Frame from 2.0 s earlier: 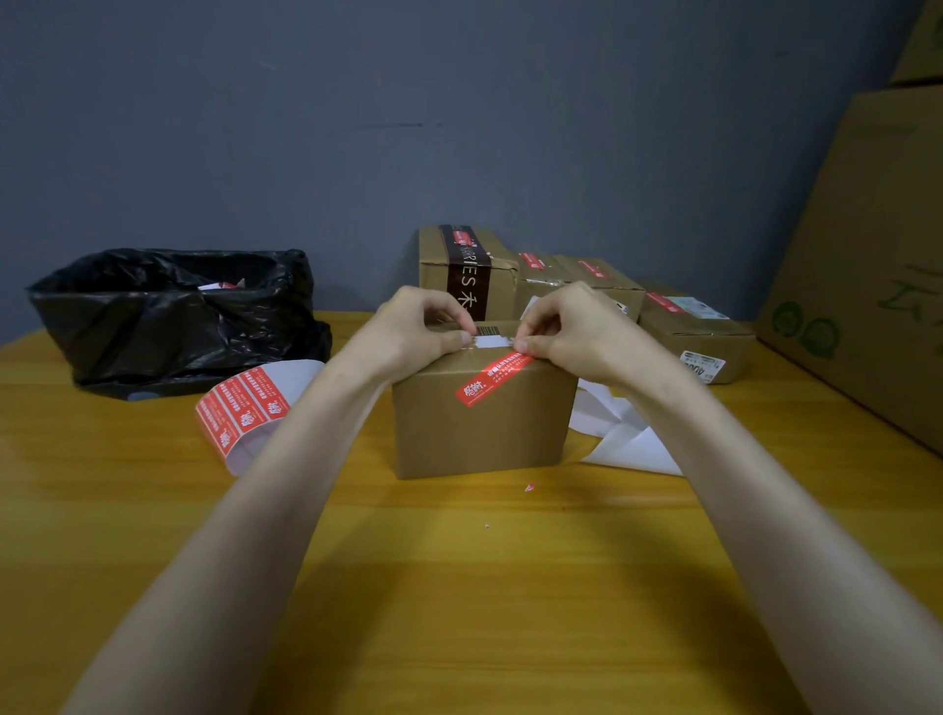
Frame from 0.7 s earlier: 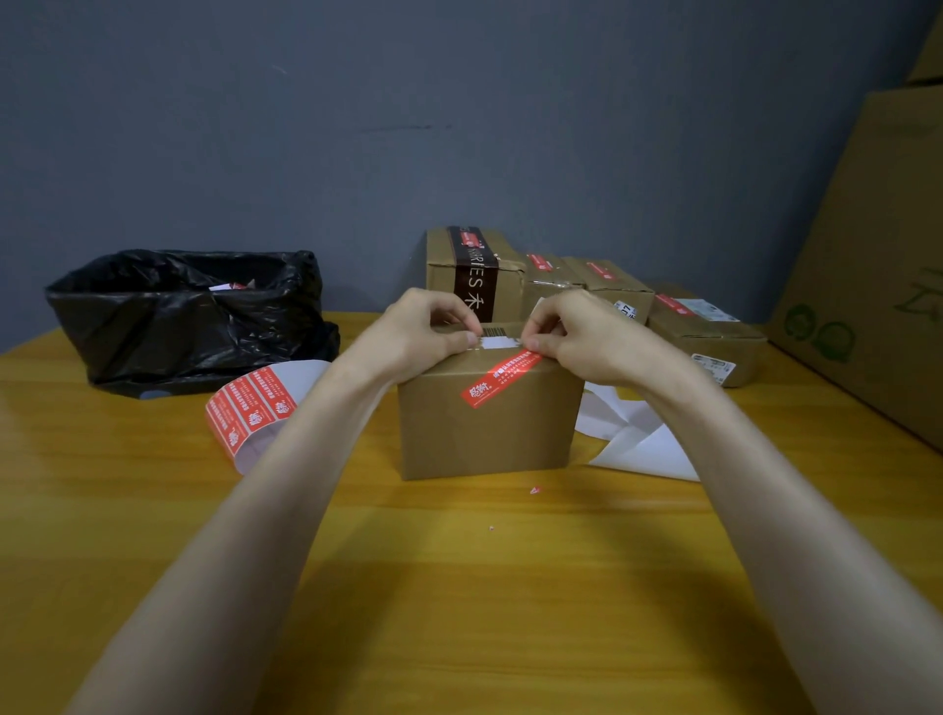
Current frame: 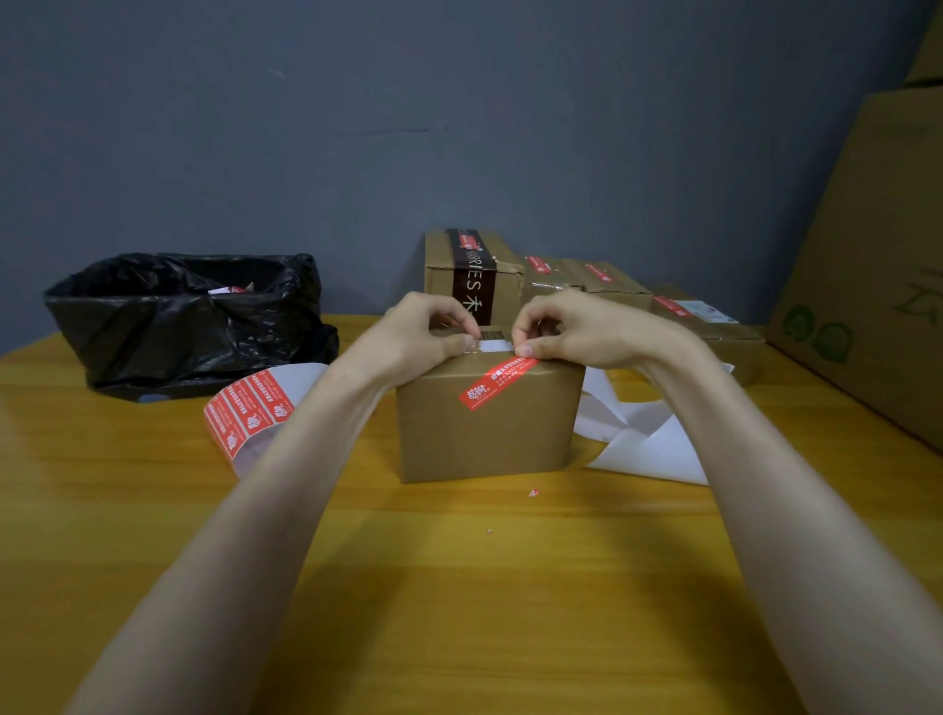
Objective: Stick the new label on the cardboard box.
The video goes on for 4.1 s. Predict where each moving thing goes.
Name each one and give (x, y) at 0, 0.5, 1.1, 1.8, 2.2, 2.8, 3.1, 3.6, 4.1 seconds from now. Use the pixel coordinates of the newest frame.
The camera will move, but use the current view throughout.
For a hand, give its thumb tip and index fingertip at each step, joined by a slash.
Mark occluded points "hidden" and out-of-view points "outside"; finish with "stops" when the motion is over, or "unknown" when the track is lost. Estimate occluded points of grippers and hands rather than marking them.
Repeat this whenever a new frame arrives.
left hand: (480, 334)/(487, 335) (478, 333)/(484, 334) (478, 330)/(485, 331) (478, 333)/(485, 333) (478, 330)/(485, 333) (478, 329)/(485, 331) (496, 332)/(481, 329) (497, 334)/(477, 329) (499, 350)/(480, 334)
right hand: (511, 348)/(509, 354) (511, 342)/(508, 352) (510, 346)/(508, 361) (516, 341)/(510, 338) (523, 333)/(509, 320) (517, 340)/(518, 354) (511, 335)/(518, 344) (523, 373)/(544, 363) (532, 380)/(551, 370)

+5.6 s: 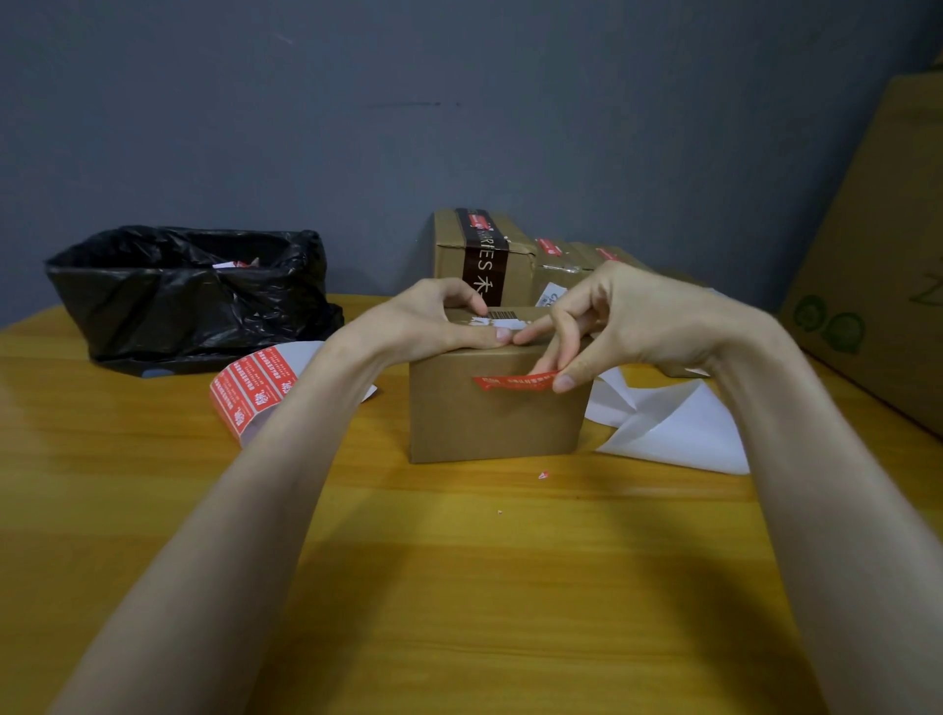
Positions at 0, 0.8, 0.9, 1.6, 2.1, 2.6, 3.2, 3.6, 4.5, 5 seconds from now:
red label sticker: (519, 382) (539, 304) (534, 294) (512, 261) (507, 277) (507, 278) (504, 288) (503, 304) (497, 318) (494, 318)
left hand: (512, 333)/(494, 316) (478, 200)/(499, 265) (500, 205)/(496, 267) (482, 275)/(480, 269) (485, 279)/(476, 265) (470, 271)/(467, 279) (470, 269)/(472, 280) (473, 284)/(469, 310) (468, 301)/(460, 323) (467, 303)/(459, 325)
right hand: (558, 393)/(571, 379) (559, 279)/(573, 286) (552, 269)/(569, 277) (538, 232)/(546, 242) (534, 247)/(538, 262) (532, 265)/(541, 272) (525, 282)/(554, 256) (532, 287)/(548, 276) (518, 308)/(541, 285) (515, 309)/(539, 284)

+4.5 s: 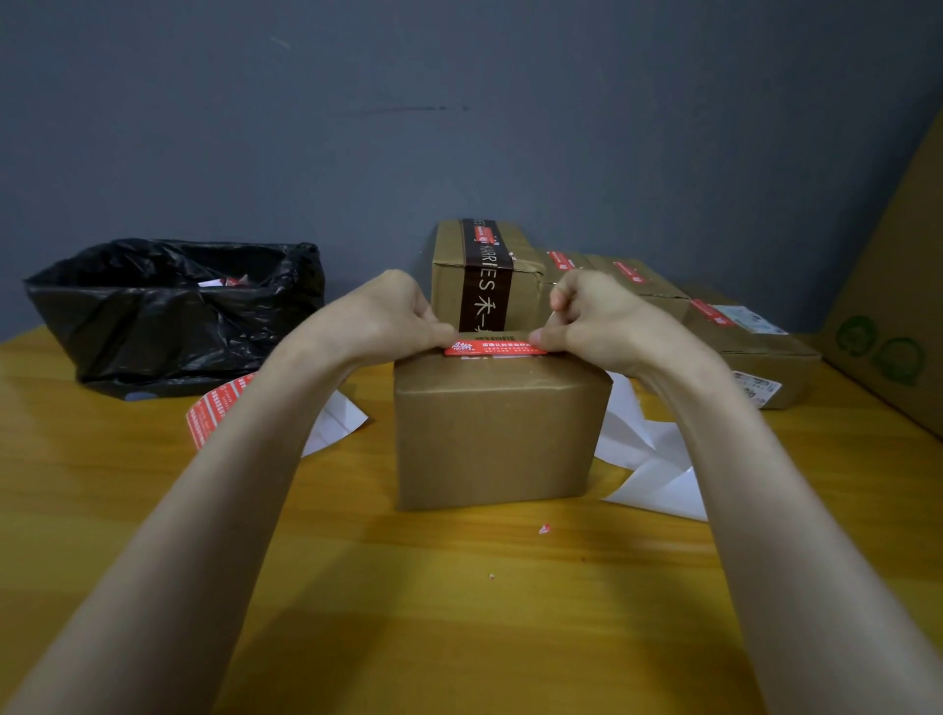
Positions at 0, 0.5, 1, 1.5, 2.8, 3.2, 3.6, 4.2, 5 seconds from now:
left hand: (463, 329)/(454, 353) (461, 332)/(453, 355) (464, 323)/(450, 353) (463, 325)/(450, 356) (459, 338)/(434, 351) (490, 322)/(442, 323) (466, 333)/(435, 325) (475, 319)/(439, 331) (468, 347)/(443, 324)
right hand: (521, 336)/(546, 312) (516, 338)/(544, 311) (517, 336)/(544, 309) (515, 345)/(542, 312) (521, 346)/(545, 325) (488, 322)/(537, 317) (519, 342)/(546, 324) (508, 327)/(543, 326) (528, 360)/(550, 329)

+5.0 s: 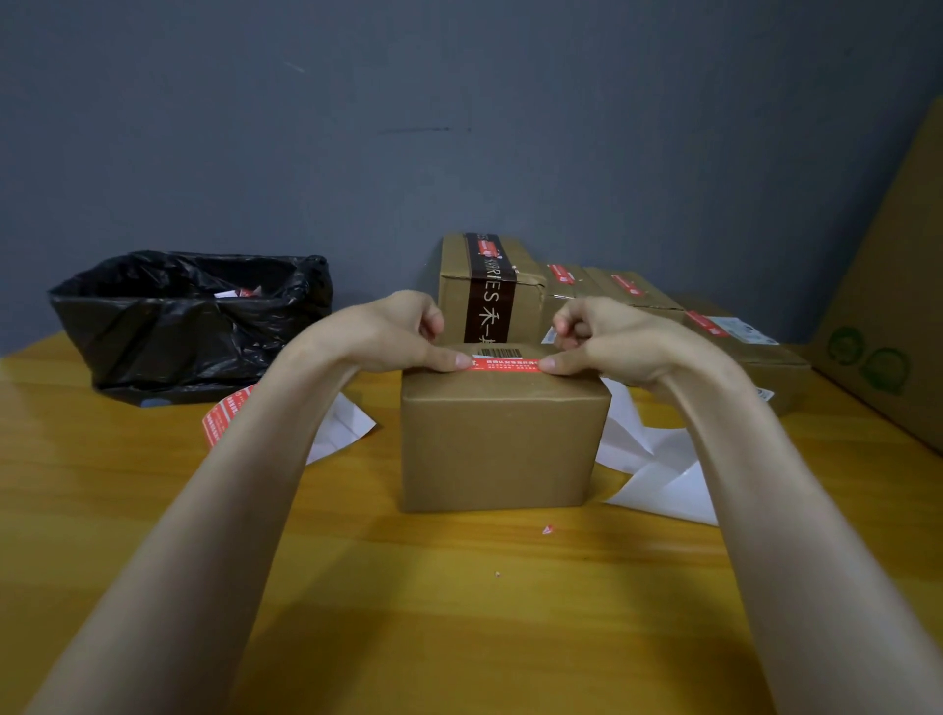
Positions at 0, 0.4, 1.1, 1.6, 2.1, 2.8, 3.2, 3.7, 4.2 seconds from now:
red label sticker: (502, 364) (502, 364) (502, 364) (401, 281) (277, 180) (380, 274) (394, 284) (403, 275) (406, 264)
small plain cardboard box with barcode: (502, 431) (502, 431) (501, 425) (392, 322) (320, 262) (381, 328) (394, 332) (397, 320) (400, 312)
left hand: (475, 355)/(450, 334) (475, 344)/(449, 334) (448, 432)/(460, 328) (342, 277)/(344, 246) (318, 207)/(266, 179) (433, 319)/(368, 280) (441, 327)/(379, 289) (450, 333)/(387, 278) (406, 268)/(376, 259)
right hand: (532, 368)/(552, 339) (513, 347)/(548, 333) (542, 321)/(552, 324) (550, 254)/(552, 275) (325, 335)/(357, 251) (567, 306)/(548, 297) (695, 320)/(713, 304) (670, 349)/(686, 324) (665, 341)/(687, 330)

